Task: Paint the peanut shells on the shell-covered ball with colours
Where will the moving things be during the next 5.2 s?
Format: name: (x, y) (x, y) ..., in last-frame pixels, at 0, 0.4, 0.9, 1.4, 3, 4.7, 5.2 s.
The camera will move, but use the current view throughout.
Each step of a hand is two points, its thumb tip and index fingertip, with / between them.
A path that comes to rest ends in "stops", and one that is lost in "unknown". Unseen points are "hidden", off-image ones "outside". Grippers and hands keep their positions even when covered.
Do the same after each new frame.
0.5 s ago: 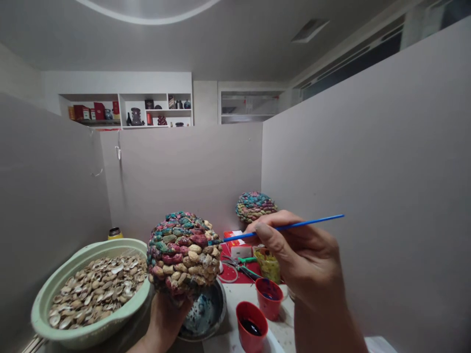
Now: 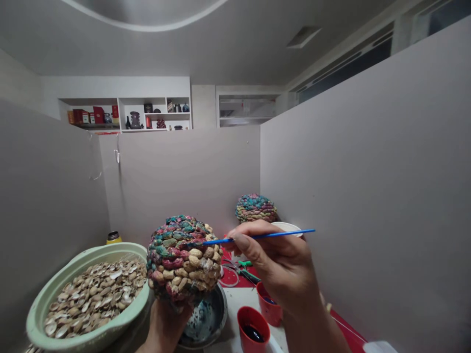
partly painted shell-covered ball: (185, 259) (185, 259) (186, 259) (187, 259) (176, 257) (167, 230) (185, 241)
blue paintbrush: (251, 238) (246, 233) (247, 238) (253, 241) (258, 227) (352, 234) (402, 225)
right hand: (232, 236)/(229, 241) (230, 230)/(228, 244) (230, 237)/(228, 242) (231, 238)/(228, 246) (243, 221)/(240, 236) (359, 219)/(319, 204) (360, 206)/(350, 221)

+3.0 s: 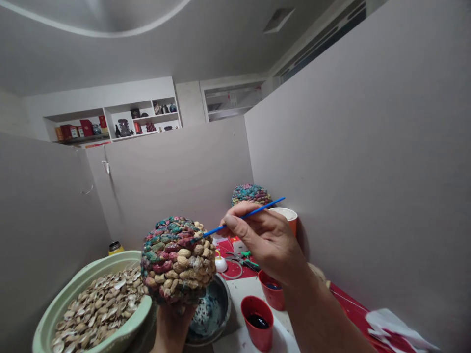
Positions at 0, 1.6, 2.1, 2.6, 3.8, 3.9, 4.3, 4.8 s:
partly painted shell-covered ball: (178, 260) (162, 235) (183, 242) hidden (199, 250) (199, 250) (194, 246) (194, 244)
blue paintbrush: (238, 220) (310, 217) (357, 201) (294, 215) (350, 284) (355, 283) (331, 281) (313, 274)
left hand: (189, 298)/(183, 282) (196, 279)/(188, 277) (207, 286)/(199, 276) unknown
right hand: (223, 216)/(223, 231) (307, 203)/(282, 191) (318, 188)/(313, 203) (259, 214)/(261, 216) (337, 276)/(339, 289) (339, 277)/(343, 289) (324, 272)/(323, 284) (306, 268)/(305, 278)

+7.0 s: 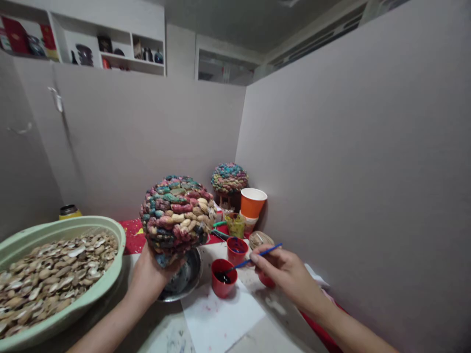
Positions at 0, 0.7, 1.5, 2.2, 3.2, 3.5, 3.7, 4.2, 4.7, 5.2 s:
blue paintbrush: (251, 260) (242, 244) (228, 216) (239, 208) (224, 198) (235, 195) (233, 197) (232, 199) (222, 204) (229, 201)
left hand: (180, 254)/(164, 233) (178, 255)/(166, 236) (177, 259)/(167, 240) stops

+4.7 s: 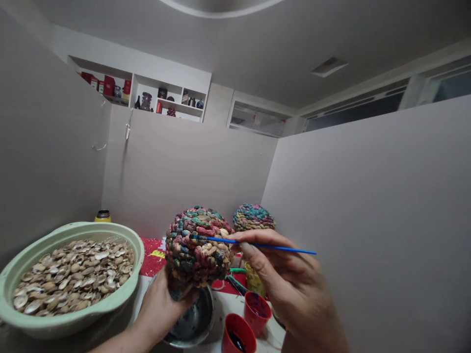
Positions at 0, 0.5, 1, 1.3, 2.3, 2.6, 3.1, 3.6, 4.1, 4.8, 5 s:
blue paintbrush: (255, 245) (262, 244) (271, 246) (258, 244) (259, 246) (266, 246) (271, 244) (269, 243) (273, 242) (275, 241) (268, 239)
right hand: (241, 243)/(232, 241) (247, 242)/(238, 242) (254, 243)/(244, 244) (246, 243)/(237, 243) (247, 244)/(242, 248) (252, 242)/(247, 249) (259, 239)/(254, 247) (258, 239)/(253, 246) (262, 237)/(257, 242) (263, 237)/(258, 239) (257, 236)/(253, 239)

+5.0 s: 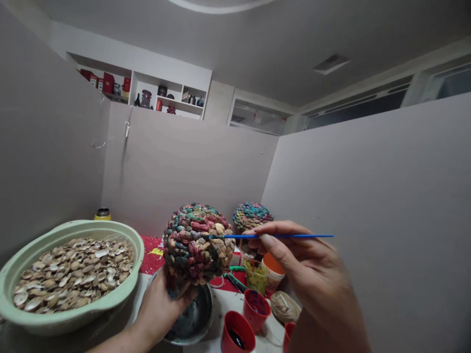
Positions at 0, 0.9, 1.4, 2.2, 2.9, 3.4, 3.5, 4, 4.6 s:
blue paintbrush: (271, 236) (270, 236) (283, 241) (267, 241) (263, 241) (299, 255) (300, 278) (257, 320) (266, 317)
right hand: (259, 233)/(255, 236) (258, 234)/(252, 234) (267, 237)/(260, 236) (255, 237)/(249, 241) (257, 237)/(251, 242) (267, 253)/(262, 256) (275, 270)/(271, 273) (256, 314)/(253, 328) (261, 312)/(259, 324)

